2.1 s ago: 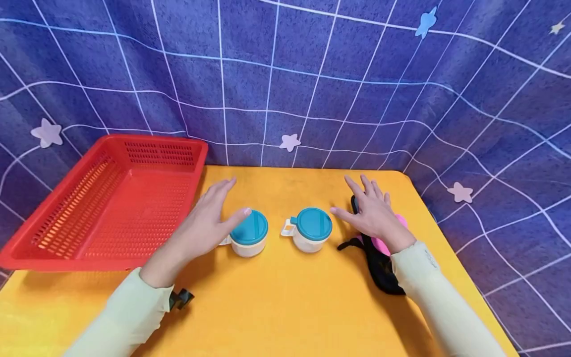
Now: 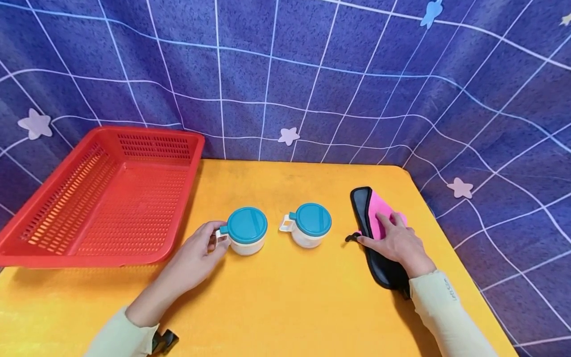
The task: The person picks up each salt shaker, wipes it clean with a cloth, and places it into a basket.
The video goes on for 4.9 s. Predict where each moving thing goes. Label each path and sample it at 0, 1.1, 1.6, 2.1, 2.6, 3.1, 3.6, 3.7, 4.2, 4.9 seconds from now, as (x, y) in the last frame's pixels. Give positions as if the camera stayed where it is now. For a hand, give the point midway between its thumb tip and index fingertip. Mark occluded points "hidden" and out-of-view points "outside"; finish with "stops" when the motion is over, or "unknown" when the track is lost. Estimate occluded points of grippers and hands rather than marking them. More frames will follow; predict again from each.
salt shaker with teal lid: (246, 230) (246, 230) (246, 230) (247, 231) (244, 232) (244, 220) (244, 211) (246, 210) (254, 208) (266, 215)
pink and black cloth: (378, 236) (378, 234) (378, 234) (378, 233) (386, 227) (380, 210) (349, 218) (340, 219) (314, 231) (307, 239)
left hand: (222, 232) (217, 238) (215, 240) (217, 241) (213, 239) (211, 230) (209, 223) (209, 222) (215, 219) (228, 227)
right hand: (361, 224) (365, 230) (366, 232) (367, 233) (376, 219) (373, 214) (352, 230) (344, 235) (316, 249) (299, 235)

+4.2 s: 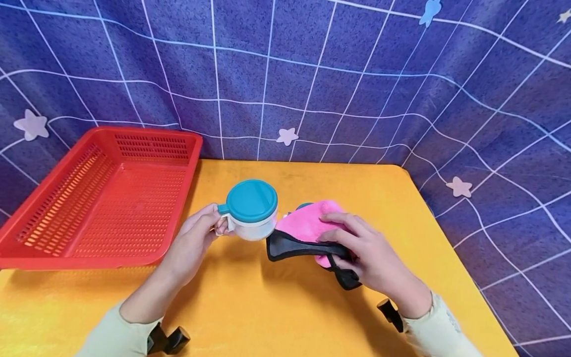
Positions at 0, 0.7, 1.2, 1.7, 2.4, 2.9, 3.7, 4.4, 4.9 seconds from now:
salt shaker with teal lid: (252, 209) (264, 216) (266, 224) (261, 213) (261, 214) (263, 219) (258, 218) (265, 234) (262, 221)
pink and black cloth: (311, 234) (305, 241) (306, 230) (292, 233) (303, 230) (303, 224) (297, 240) (307, 229) (300, 227)
left hand: (213, 220) (226, 228) (228, 234) (222, 226) (222, 229) (226, 231) (216, 228) (223, 237) (223, 226)
right hand: (315, 250) (297, 236) (300, 221) (290, 241) (293, 223) (297, 220) (290, 237) (302, 226) (299, 238)

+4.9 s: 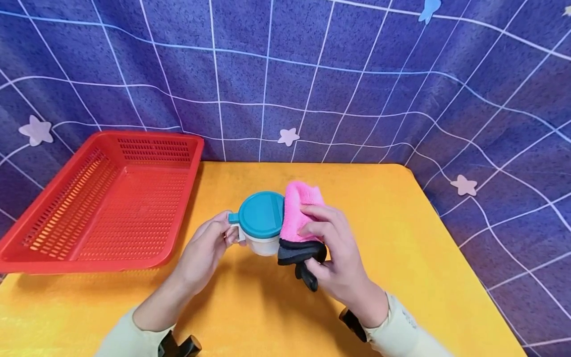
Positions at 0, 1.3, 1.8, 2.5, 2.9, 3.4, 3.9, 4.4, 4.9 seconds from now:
salt shaker with teal lid: (262, 222) (266, 217) (268, 205) (266, 205) stops
pink and black cloth: (301, 228) (305, 226) (295, 220) (291, 222) (293, 208) (283, 230) (291, 215) (288, 227) (284, 223)
left hand: (224, 228) (229, 225) (236, 217) (237, 214) (245, 217) (241, 215) (249, 219) stops
right hand: (299, 239) (299, 223) (290, 232) (284, 234) (286, 222) (270, 249) (276, 231) (270, 244) (277, 239)

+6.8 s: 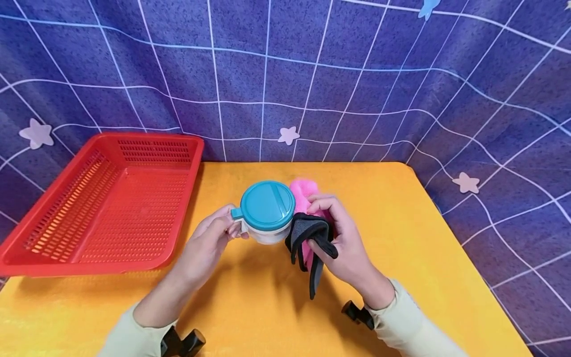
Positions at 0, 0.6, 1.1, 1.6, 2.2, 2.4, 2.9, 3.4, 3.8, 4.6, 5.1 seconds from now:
salt shaker with teal lid: (268, 211) (272, 215) (274, 225) (281, 246) (284, 250) (285, 252) (289, 255) (290, 258) (290, 260) (296, 274) (297, 279)
pink and black cloth: (309, 230) (310, 238) (317, 228) (321, 234) (322, 232) (323, 230) (323, 228) (322, 231) (324, 237) (305, 230) (298, 241)
left hand: (227, 223) (235, 231) (235, 238) (236, 250) (242, 253) (244, 254) (250, 258) (250, 258) (252, 261) (259, 274) (264, 276)
right hand: (301, 226) (304, 225) (309, 222) (306, 226) (309, 228) (314, 230) (314, 230) (314, 234) (318, 240) (305, 235) (299, 248)

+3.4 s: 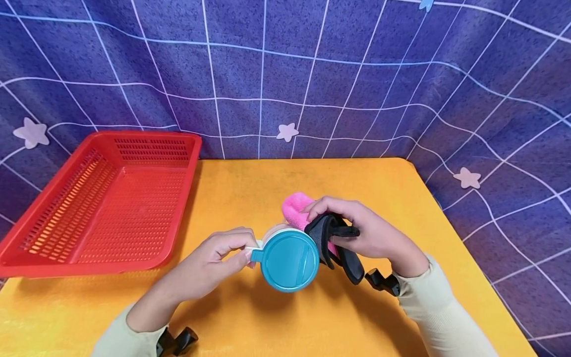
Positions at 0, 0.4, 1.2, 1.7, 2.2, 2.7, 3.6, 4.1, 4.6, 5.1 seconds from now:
salt shaker with teal lid: (288, 258) (288, 260) (294, 273) (296, 278) (300, 285) (291, 257) (273, 217) (265, 200) (266, 201) (261, 199)
pink and black cloth: (321, 230) (323, 236) (304, 229) (297, 240) (290, 236) (309, 216) (314, 223) (303, 233) (310, 216) (286, 218)
left hand: (248, 258) (250, 261) (257, 273) (262, 275) (266, 283) (253, 258) (234, 227) (229, 219) (232, 214) (235, 213)
right hand: (313, 233) (316, 239) (304, 234) (297, 247) (284, 244) (304, 222) (309, 216) (301, 219) (300, 211) (269, 234)

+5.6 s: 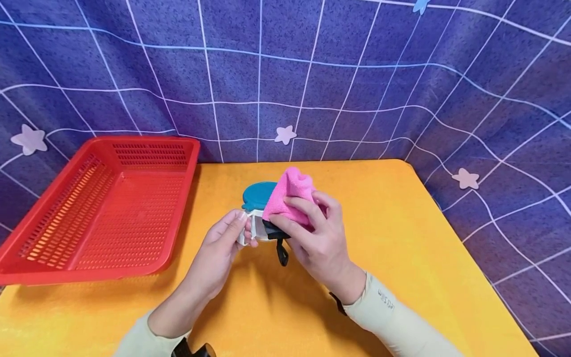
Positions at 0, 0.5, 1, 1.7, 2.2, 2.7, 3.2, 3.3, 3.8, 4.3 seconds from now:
salt shaker with teal lid: (262, 208) (258, 206) (260, 211) (278, 241) (282, 253) (269, 238) (269, 217) (271, 217) (275, 231) (281, 258)
pink and black cloth: (289, 204) (281, 225) (302, 226) (313, 220) (290, 219) (295, 221) (308, 214) (311, 215) (314, 218) (289, 222)
left hand: (243, 221) (239, 218) (226, 227) (244, 247) (259, 245) (249, 233) (233, 229) (231, 229) (234, 238) (253, 246)
right hand: (272, 221) (266, 241) (289, 223) (301, 222) (285, 232) (290, 244) (300, 229) (302, 227) (305, 218) (286, 234)

